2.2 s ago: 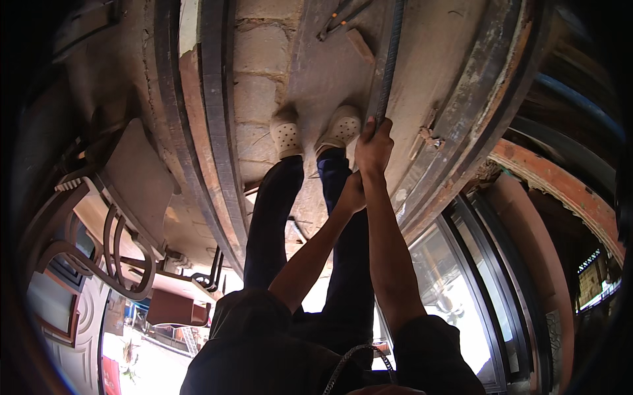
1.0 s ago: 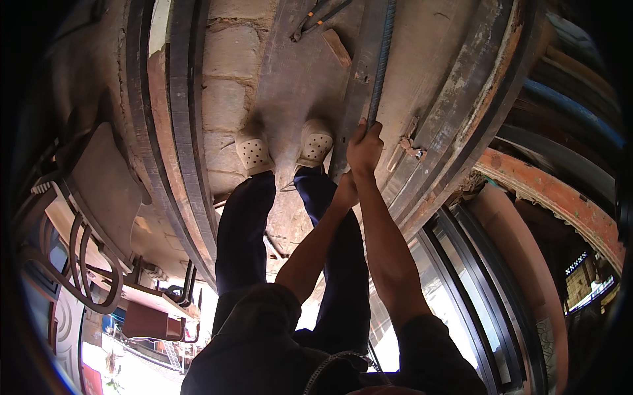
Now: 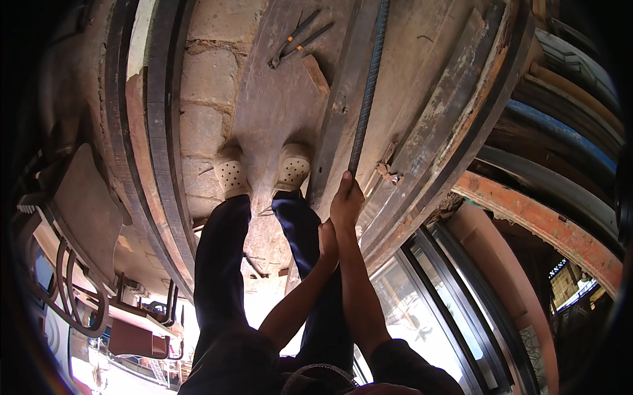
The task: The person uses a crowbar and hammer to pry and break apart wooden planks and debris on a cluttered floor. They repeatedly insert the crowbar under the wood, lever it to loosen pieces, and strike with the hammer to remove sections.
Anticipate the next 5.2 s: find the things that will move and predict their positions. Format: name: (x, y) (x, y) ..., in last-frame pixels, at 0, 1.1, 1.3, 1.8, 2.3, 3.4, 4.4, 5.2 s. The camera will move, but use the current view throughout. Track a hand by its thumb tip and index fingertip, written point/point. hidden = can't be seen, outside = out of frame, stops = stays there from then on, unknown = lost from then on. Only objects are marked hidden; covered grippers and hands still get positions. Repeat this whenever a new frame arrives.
steel rebar crowbar: (364, 114) (334, 108) (356, 110) (404, 126) (350, 161) (312, 97) (345, 96) (483, 73)
small wooden block: hidden hidden hidden (408, 6) (408, 6) outside outside outside
long grey plank with splintered end: (340, 104) (337, 95) (339, 95) (340, 86) stops
left hand: (339, 219)/(337, 218) (320, 202)/(325, 204) (342, 212)/(349, 213) (362, 229)/(357, 223) (320, 307)/(310, 280) (412, 282)/(408, 283) (438, 261)/(424, 263) (484, 373)/(472, 367)
right hand: (346, 171)/(340, 180) (318, 155)/(319, 164) (340, 164)/(340, 176) (379, 179)/(363, 196) (332, 232)/(317, 256) (397, 16)/(409, 14) outside (469, 88)/(452, 95)

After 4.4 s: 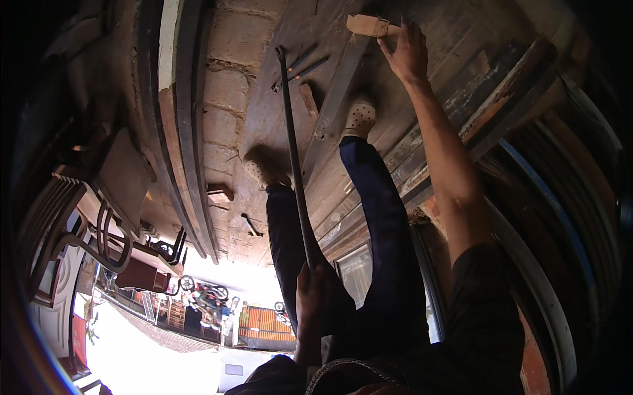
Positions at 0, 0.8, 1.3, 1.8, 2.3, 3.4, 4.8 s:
steel rebar crowbar: (295, 158) (361, 180) (362, 189) (356, 163) (343, 125) (286, 233) (450, 178)
left hand: (319, 268)/(318, 265) (346, 349)/(337, 339) (352, 316)/(346, 311) (337, 260)/(330, 254) (302, 211)/(298, 208) (286, 334)/(280, 323) (355, 68)/(336, 82)
right hand: (377, 41)/(399, 20) (351, 185)/(346, 182) (357, 152)/(352, 152) (336, 215)/(348, 206) (304, 178)/(306, 179) (289, 231)/(283, 248) (426, 280)/(432, 264)

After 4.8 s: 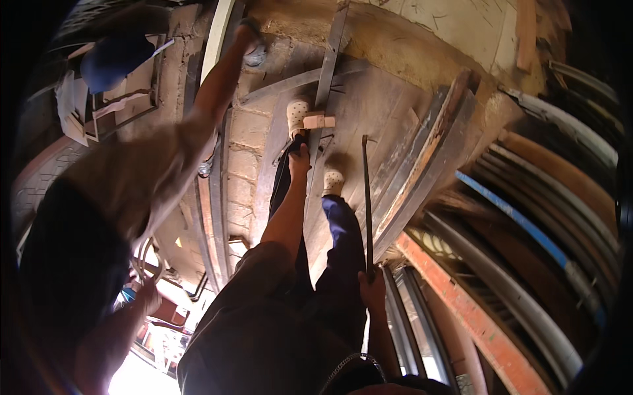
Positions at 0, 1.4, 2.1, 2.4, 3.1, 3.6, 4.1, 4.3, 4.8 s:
steel rebar crowbar: (368, 202) (350, 153) (328, 48) (320, 68) (315, 64) (323, 69) (322, 90) (319, 91) (325, 96)
small wooden block: (318, 121) (266, 66) (260, 62) stops
long grey plank with splintered end: (323, 94) (323, 94) (323, 94) (323, 94) (323, 94) (323, 94) (325, 110) stops
left hand: (306, 147)/(300, 157) (260, 81)/(259, 90) (300, 109)/(307, 115) (294, 155)/(305, 160) (278, 162)/(296, 170) (281, 176)/(299, 183) (288, 170)/(302, 186) (282, 162)/(296, 179) (296, 163)/(311, 171)
right hand: (362, 272)/(370, 264) (340, 258)/(344, 276) (328, 114)/(339, 126) (302, 125)/(313, 135) (298, 114)/(308, 124) (305, 118)/(315, 126) (304, 145)/(309, 155) (296, 145)/(301, 158) (310, 150)/(314, 160)

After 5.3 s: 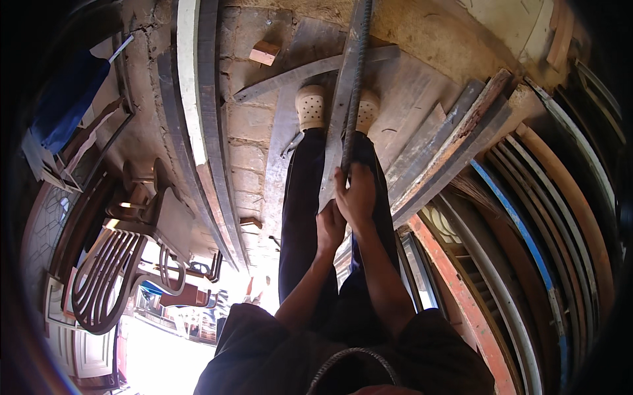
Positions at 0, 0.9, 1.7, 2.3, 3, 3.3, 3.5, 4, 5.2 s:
steel rebar crowbar: (354, 99) (361, 81) (353, 78) (341, 155) (388, 62) (395, 52) (403, 53) (435, 70) outside
long grey plank with splintered end: (342, 99) (342, 78) (359, 14) stops
left hand: (337, 202)/(340, 208) (350, 188)/(344, 188) (337, 157)/(333, 149) (330, 265)/(324, 265) (385, 192)/(384, 200) (406, 189)/(403, 199) (421, 192)/(416, 201) (462, 227)/(460, 235) (412, 115)/(401, 123)
right hand: (340, 165)/(349, 167) (347, 125)/(352, 133) (339, 104)/(343, 107) (335, 182)/(330, 206) (379, 79)/(372, 100) (388, 75)/(379, 98) (396, 76)/(386, 100) (428, 103)/(419, 116) (393, 25)/(391, 32)

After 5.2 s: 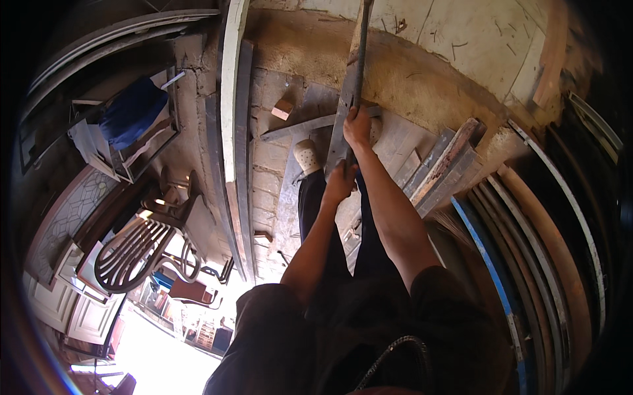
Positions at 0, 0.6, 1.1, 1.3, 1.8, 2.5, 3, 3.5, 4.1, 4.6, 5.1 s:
steel rebar crowbar: (358, 84) (354, 80) (387, 65) (389, 62) (396, 72) (461, 46) (476, 12) outside outside outside outside
small wooden block: (283, 110) (283, 110) (283, 110) (277, 112) (294, 74) (326, 122) (344, 130) (354, 140) (333, 99) (273, 121) (254, 123)
left hand: (357, 166)/(352, 170) (321, 157)/(331, 149) (288, 117)/(276, 126) (284, 112)/(272, 126) (297, 83)/(283, 92) (319, 140)/(311, 145) (339, 152)/(332, 155) (351, 160)/(343, 163) (330, 130)/(324, 134) (278, 146)/(280, 146) (260, 149)/(262, 149)
right hand: (352, 106)/(354, 108) (351, 87)/(352, 89) (398, 129)/(405, 129) (400, 125)/(413, 128) (414, 121)/(410, 129) (494, 84)/(498, 95) (491, 33)/(497, 45) (510, 5)/(517, 12) outside outside outside/(515, 8)

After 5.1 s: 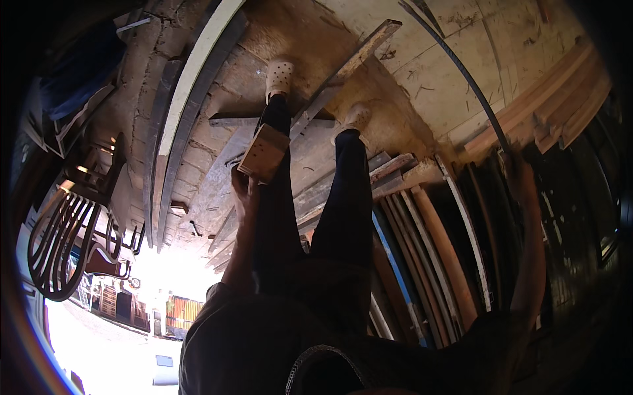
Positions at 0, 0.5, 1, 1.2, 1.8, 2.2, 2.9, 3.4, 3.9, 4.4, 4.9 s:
steel rebar crowbar: (475, 89) (468, 96) (466, 114) (456, 129) (382, 166) (402, 153) (492, 76) (489, 63) (486, 46) (489, 26) (498, 42)
small wooden block: (264, 153) (278, 160) (280, 148) (299, 126) (357, 57) (355, 61) (355, 60) (309, 80) (276, 101) (274, 55) (344, 92)
left hand: (255, 172)/(248, 165) (268, 177)/(260, 171) (269, 166)/(258, 156) (291, 139)/(275, 131) (357, 67)/(338, 62) (350, 66)/(338, 60) (358, 77)/(338, 59) (314, 96)/(294, 84) (288, 113)/(267, 103) (287, 70)/(263, 64) (353, 103)/(332, 101)
right hand: (505, 154)/(504, 155) (492, 162)/(493, 161) (479, 176)/(475, 178) (457, 186)/(452, 189) (381, 234)/(375, 240) (417, 225)/(416, 228) (546, 125)/(549, 121) (551, 108)/(556, 103) (558, 79)/(560, 74) (537, 39)/(548, 34) (540, 57)/(551, 54)

